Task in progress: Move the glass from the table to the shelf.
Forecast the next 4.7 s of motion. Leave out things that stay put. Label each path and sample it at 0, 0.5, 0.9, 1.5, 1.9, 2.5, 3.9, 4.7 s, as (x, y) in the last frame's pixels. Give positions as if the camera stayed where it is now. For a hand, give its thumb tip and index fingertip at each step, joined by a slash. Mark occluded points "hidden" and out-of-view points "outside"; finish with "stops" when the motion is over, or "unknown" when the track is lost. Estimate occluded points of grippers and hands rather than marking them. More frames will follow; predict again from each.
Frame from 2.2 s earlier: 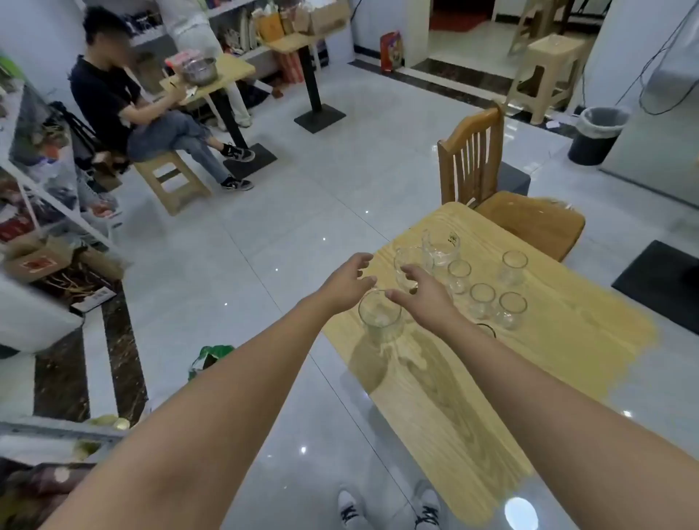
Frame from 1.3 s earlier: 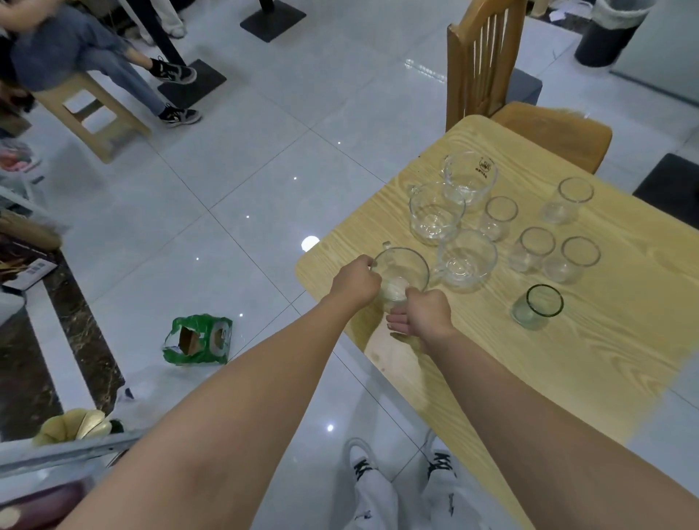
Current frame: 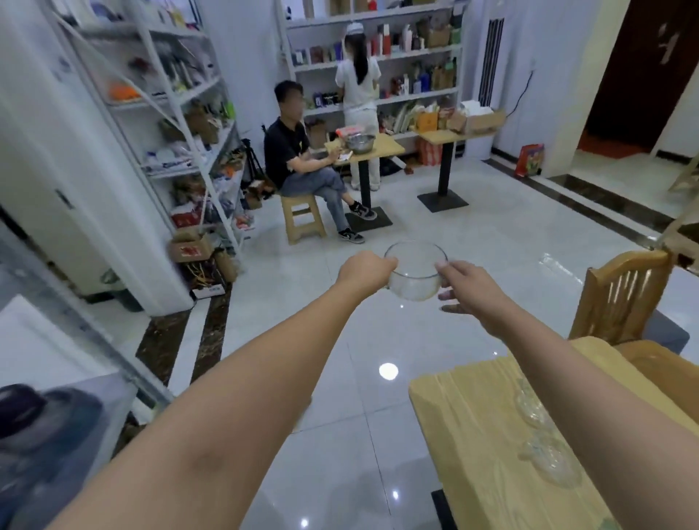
large clear glass mug: (415, 270) (125, 297) outside hidden hidden hidden hidden hidden
left hand: (389, 263)/(383, 281) (91, 289)/(100, 316) outside unknown
right hand: (436, 264)/(434, 272) (135, 287)/(169, 256) outside unknown

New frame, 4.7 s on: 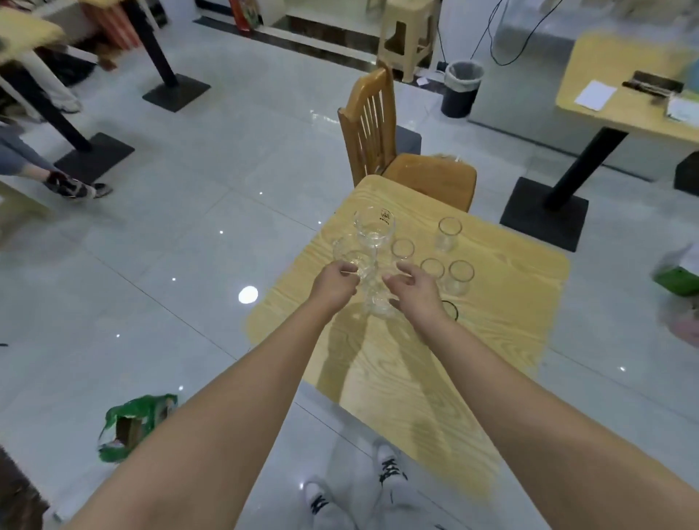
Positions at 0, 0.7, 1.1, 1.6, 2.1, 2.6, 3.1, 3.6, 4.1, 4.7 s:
rounded clear glass mug: (380, 293) (385, 292) (390, 292) (273, 181) outside hidden hidden hidden hidden hidden
left hand: (356, 277)/(359, 271) (374, 293)/(364, 298) (374, 298)/(373, 311) (257, 198)/(268, 221) outside unknown
right hand: (381, 274)/(395, 266) (394, 298)/(415, 291) (399, 303)/(414, 285) (284, 192)/(298, 157) outside unknown

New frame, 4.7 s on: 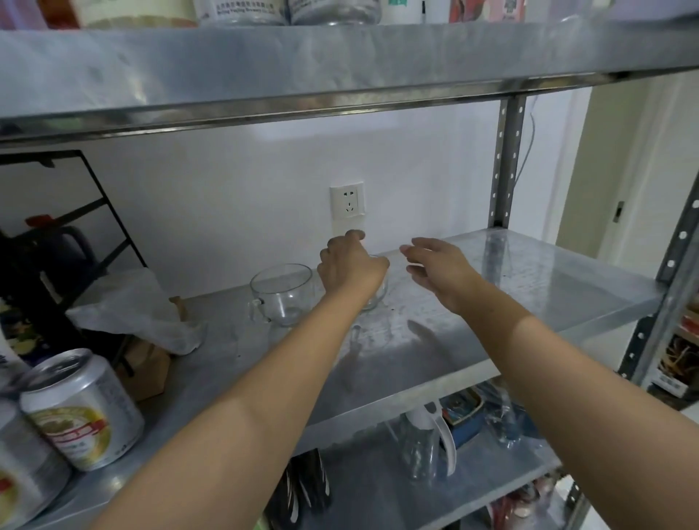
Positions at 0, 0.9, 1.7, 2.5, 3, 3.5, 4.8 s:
left hand: (379, 259)/(359, 232) outside unknown
right hand: (401, 247)/(410, 243) outside unknown

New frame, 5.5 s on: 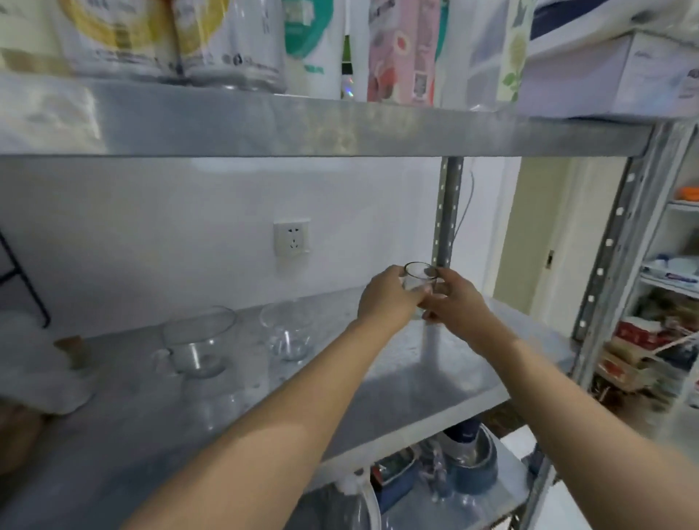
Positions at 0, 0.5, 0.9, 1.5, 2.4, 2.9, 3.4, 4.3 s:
small green-tinted glass: (419, 282) (358, 297) (351, 302) (351, 301) (353, 311) stops
left hand: (430, 283)/(414, 274) (371, 297)/(354, 295) (368, 304)/(349, 302) (370, 303)/(348, 297) (658, 372)/(662, 359) unknown
right hand: (418, 295)/(423, 277) (372, 314)/(361, 295) (367, 321)/(354, 302) (366, 319)/(361, 295) (666, 395)/(675, 374) unknown

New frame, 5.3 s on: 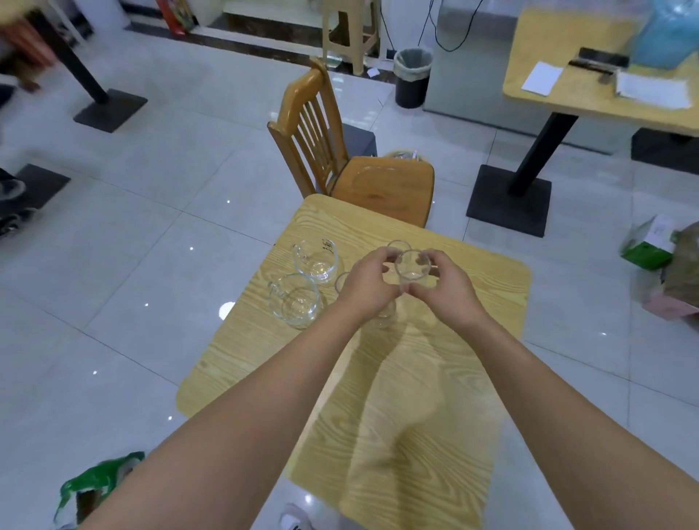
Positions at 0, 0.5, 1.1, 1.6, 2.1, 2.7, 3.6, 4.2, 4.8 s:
small clear glass: (412, 269) (276, 152) hidden hidden hidden hidden hidden hidden hidden
left hand: (407, 286)/(401, 252) (286, 192)/(259, 135) unknown
right hand: (401, 286)/(416, 255) (256, 179)/(281, 125) unknown

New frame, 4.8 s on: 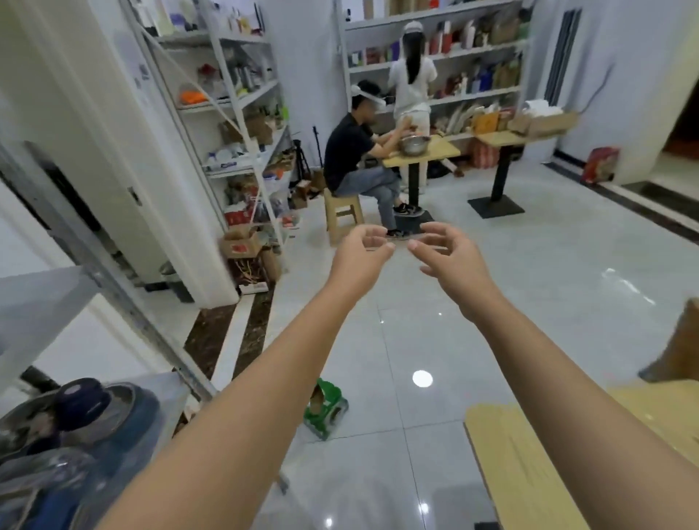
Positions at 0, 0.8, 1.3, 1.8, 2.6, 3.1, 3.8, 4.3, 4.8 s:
small clear glass: hidden outside outside outside outside (698, 234) (388, 152) (132, 197) outside
left hand: (394, 241)/(389, 230) outside outside outside outside (697, 263)/(677, 230) (396, 166)/(372, 147) (156, 205)/(116, 190) outside
right hand: (409, 241)/(420, 226) outside outside outside outside (677, 237)/outside (370, 155)/(382, 132) (101, 203)/(129, 174) outside

